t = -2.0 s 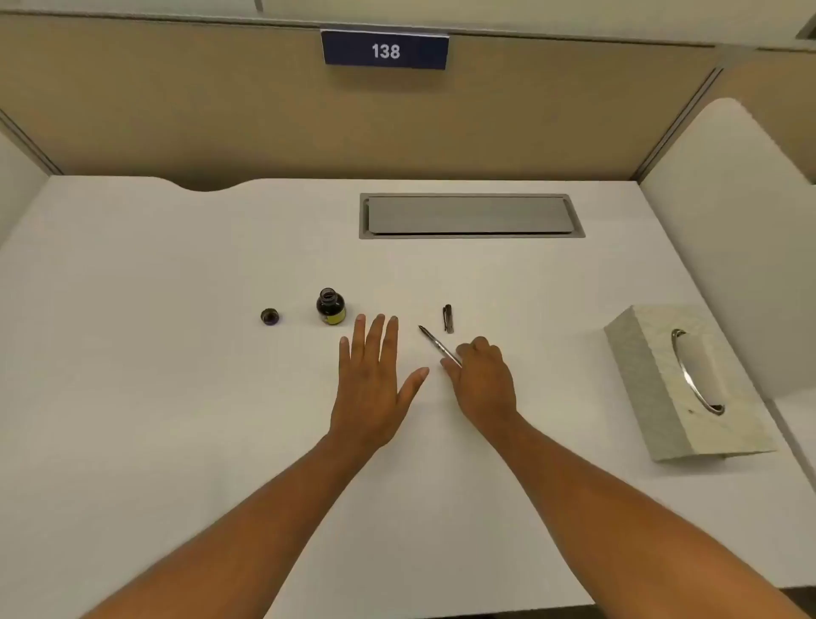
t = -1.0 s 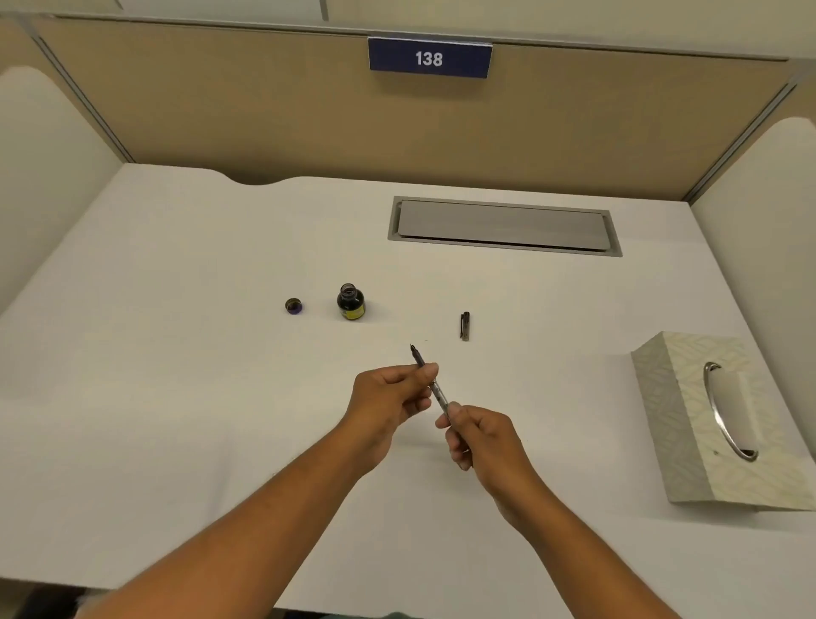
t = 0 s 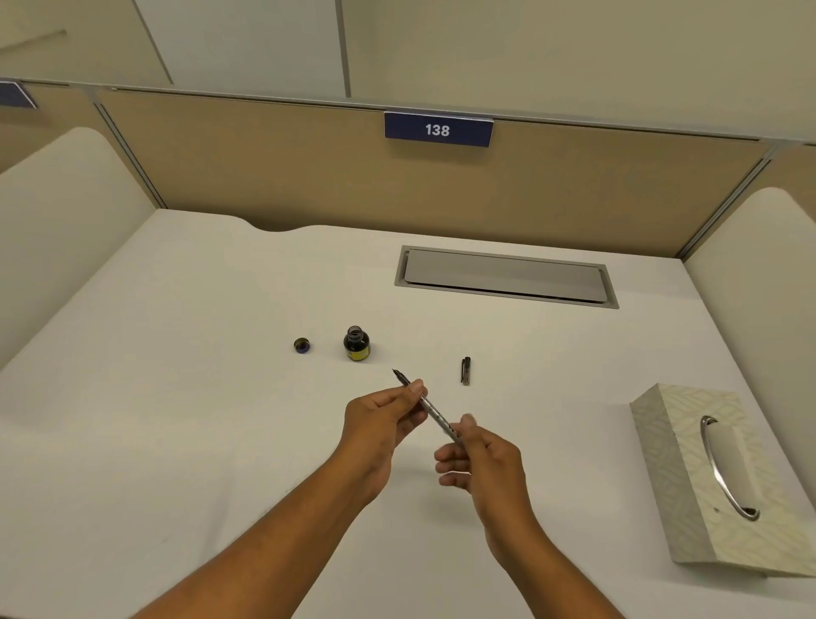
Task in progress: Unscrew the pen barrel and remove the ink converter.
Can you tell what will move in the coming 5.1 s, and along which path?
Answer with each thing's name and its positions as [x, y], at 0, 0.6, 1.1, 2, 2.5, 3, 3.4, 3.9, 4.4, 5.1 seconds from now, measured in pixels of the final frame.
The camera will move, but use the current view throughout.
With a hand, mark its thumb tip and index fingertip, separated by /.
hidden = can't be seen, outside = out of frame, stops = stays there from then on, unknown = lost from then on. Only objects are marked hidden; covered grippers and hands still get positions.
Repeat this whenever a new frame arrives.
silver pen barrel: [441, 421] [438, 416] [436, 418] [432, 417] [434, 416] [434, 414] [437, 416] [435, 416] [435, 420] [458, 427]
black pen nib section with red-tipped ink converter: [411, 387] [408, 385] [406, 385] [404, 383] [405, 382] [406, 382] [406, 381] [405, 381] [406, 385] [376, 363]
left hand: [419, 387]/[427, 391] [417, 386]/[423, 389] [415, 386]/[421, 390] [413, 384]/[420, 389] [415, 382]/[422, 388] [416, 382]/[422, 387] [415, 381]/[421, 386] [416, 381]/[420, 385] [416, 383]/[421, 389] [369, 348]/[375, 352]
right hand: [460, 422]/[443, 429] [456, 417]/[446, 422] [449, 431]/[445, 427] [449, 424]/[437, 435] [454, 424]/[445, 428] [449, 432]/[446, 429] [456, 423]/[447, 426] [449, 430]/[446, 426] [454, 426]/[439, 433] [471, 440]/[472, 439]

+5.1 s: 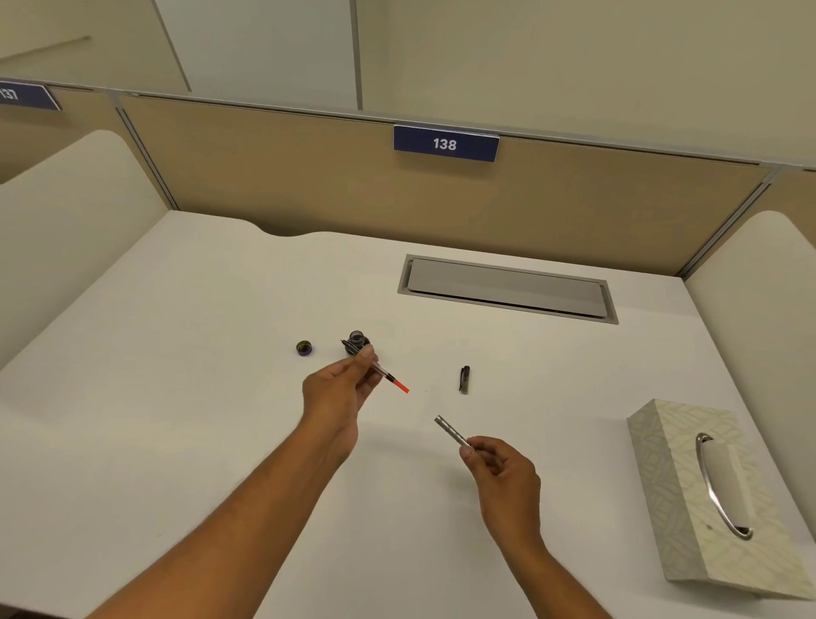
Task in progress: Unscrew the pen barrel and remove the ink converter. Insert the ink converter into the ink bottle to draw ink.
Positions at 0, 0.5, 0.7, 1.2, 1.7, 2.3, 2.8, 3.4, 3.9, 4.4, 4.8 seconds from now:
silver pen barrel: [454, 434] [461, 433] [462, 434] [471, 440] stops
black pen nib section with red-tipped ink converter: [376, 366] [373, 392] [371, 394] [373, 392] [370, 334] [360, 320] [359, 328] stops
left hand: [370, 351]/[375, 356] [369, 375]/[373, 383] [367, 379]/[371, 386] [366, 376]/[372, 388] [356, 360]/[346, 365] [370, 344]/[358, 321] [366, 336]/[361, 330] stops
right hand: [466, 447]/[467, 445] [470, 444]/[469, 439] [469, 445]/[474, 434] [396, 422]/[402, 403] [404, 327]/[400, 327] [378, 304]/[378, 303] [370, 310]/[370, 309] [367, 311]/[376, 319] [362, 300]/[382, 324] [368, 308]/[381, 316] [362, 315]/[368, 315]

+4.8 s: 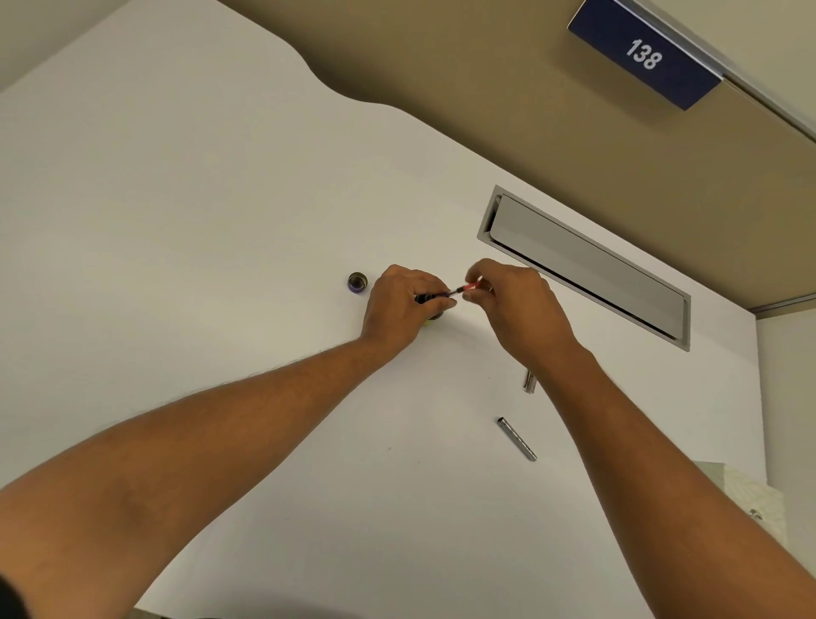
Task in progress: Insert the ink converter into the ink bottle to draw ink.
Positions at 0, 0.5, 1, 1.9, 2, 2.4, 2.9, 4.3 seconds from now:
right hand: [468, 285]/[472, 283] [463, 280]/[481, 290] [462, 274]/[483, 303] [469, 274]/[488, 309] [466, 272]/[488, 310] [469, 273]/[485, 294] [469, 279]/[487, 302] [469, 280]/[486, 294]

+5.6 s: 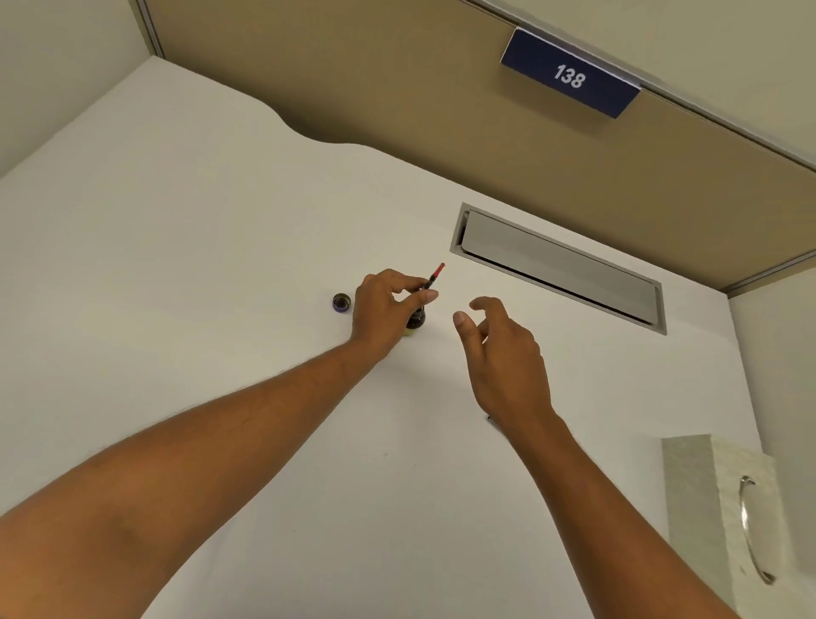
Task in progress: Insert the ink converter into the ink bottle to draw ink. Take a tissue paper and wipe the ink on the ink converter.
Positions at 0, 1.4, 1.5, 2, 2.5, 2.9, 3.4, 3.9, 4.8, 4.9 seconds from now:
black pen nib section with red-tipped ink converter: [427, 286] [754, 503] [750, 502] [741, 498] [663, 491] [606, 470] [557, 424] [481, 382] [448, 390] [450, 387]
white tissue paper: hidden [786, 533] [783, 533] outside [708, 521] [644, 527] [583, 493] [532, 444] [478, 460] [481, 457]
left hand: [433, 289]/[426, 283] [774, 511]/[758, 505] [772, 510]/[753, 504] [764, 508]/[742, 498] [689, 500]/[672, 490] [627, 477]/[624, 471] [578, 439]/[583, 434] [493, 390]/[502, 375] [468, 403]/[476, 394] [473, 410]/[478, 396]
right hand: [462, 312]/[472, 304] [768, 551]/[788, 542] [775, 553]/[788, 538] outside [728, 538]/[735, 490] [697, 504]/[666, 503] [601, 470]/[593, 458] [563, 436]/[551, 422] [499, 443]/[492, 420] [498, 441]/[498, 423]

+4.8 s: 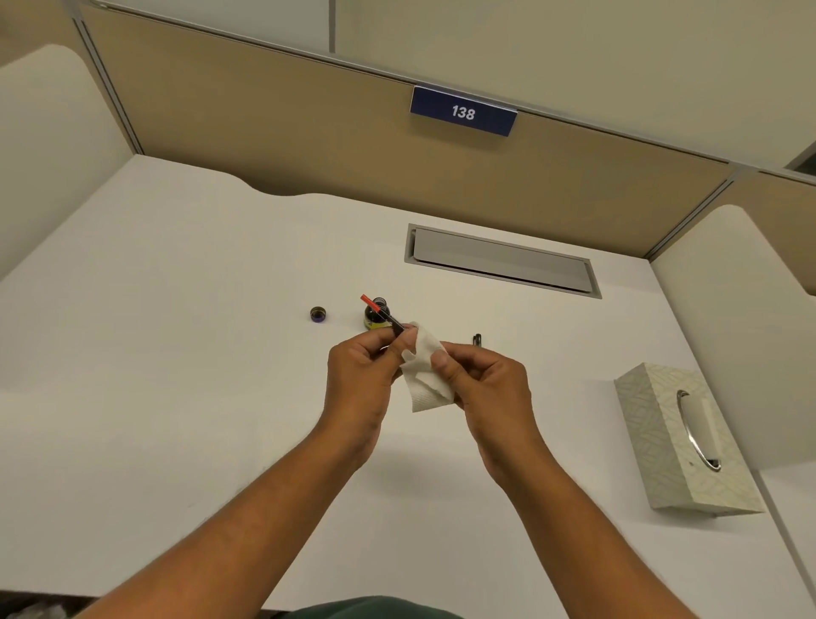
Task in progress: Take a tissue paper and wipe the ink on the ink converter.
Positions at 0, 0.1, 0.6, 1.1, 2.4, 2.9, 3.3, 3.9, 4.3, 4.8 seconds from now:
black pen nib section with red-tipped ink converter: [395, 325] [396, 322] [393, 316] [368, 315] [383, 321] [383, 322] [392, 313] [380, 306] [421, 338] [474, 341]
white tissue paper: [427, 373] [428, 368] [422, 361] [435, 354] [412, 357] [419, 352] [415, 349] [449, 353] [465, 357] [505, 367]
left hand: [410, 329]/[417, 327] [414, 332]/[420, 329] [412, 328]/[418, 322] [392, 321]/[396, 314] [400, 341]/[409, 336] [405, 338]/[412, 333] [408, 331]/[413, 327] [404, 316]/[402, 314] [440, 345]/[442, 342] [494, 353]/[496, 348]
right hand: [438, 354]/[432, 343] [437, 353]/[435, 340] [435, 348]/[431, 338] [447, 344]/[444, 339] [413, 369]/[398, 369] [421, 355]/[415, 347] [418, 356]/[402, 350] [458, 357]/[455, 352] [493, 364]/[470, 352] [514, 372]/[508, 359]

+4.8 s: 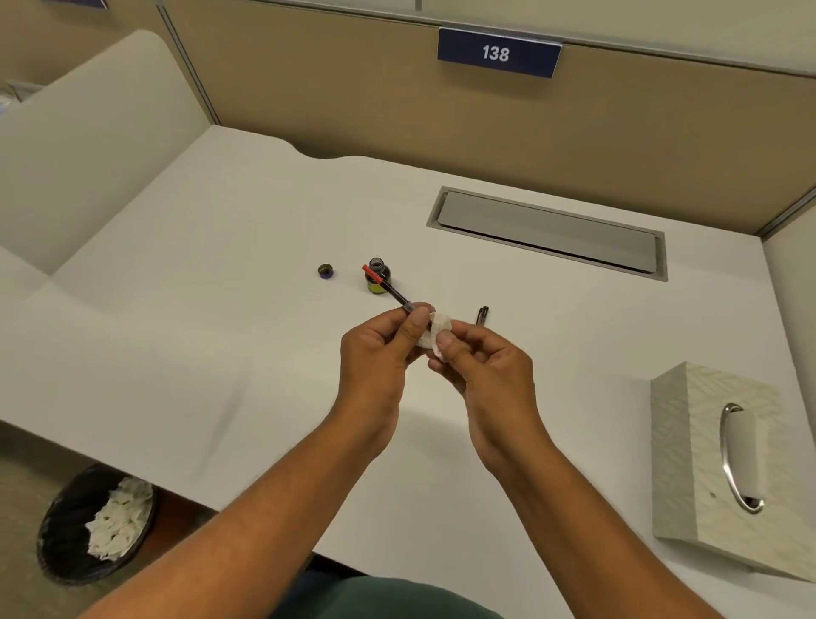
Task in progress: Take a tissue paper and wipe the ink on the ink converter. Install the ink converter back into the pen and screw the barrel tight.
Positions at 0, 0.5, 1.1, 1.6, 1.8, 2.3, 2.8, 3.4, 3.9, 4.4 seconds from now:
silver pen barrel: hidden hidden hidden hidden [464, 365] [468, 370] [472, 324] [483, 309] [491, 329] [455, 330]
black pen nib section with red-tipped ink converter: [402, 300] [409, 297] [398, 290] [411, 292] [402, 299] [409, 322] [430, 352] [441, 357] [444, 338] [408, 316]
white tissue paper: [435, 332] [436, 337] [449, 335] [420, 353] [409, 360] [401, 381] [398, 377] [395, 373] [401, 371] [406, 369]
left hand: [420, 315]/[431, 311] [428, 312]/[435, 312] [420, 299]/[431, 299] [435, 298]/[443, 303] [426, 303]/[432, 311] [430, 329]/[429, 334] [444, 371]/[435, 364] [449, 373]/[443, 365] [442, 337]/[420, 316] [424, 316]/[420, 315]
right hand: [443, 338]/[442, 324] [447, 340]/[445, 330] [458, 341]/[456, 329] [433, 349]/[428, 345] [477, 364]/[466, 359] [476, 378]/[480, 377] [492, 334]/[488, 323] [510, 307]/[500, 295] [522, 332]/[512, 322] [485, 343]/[493, 329]

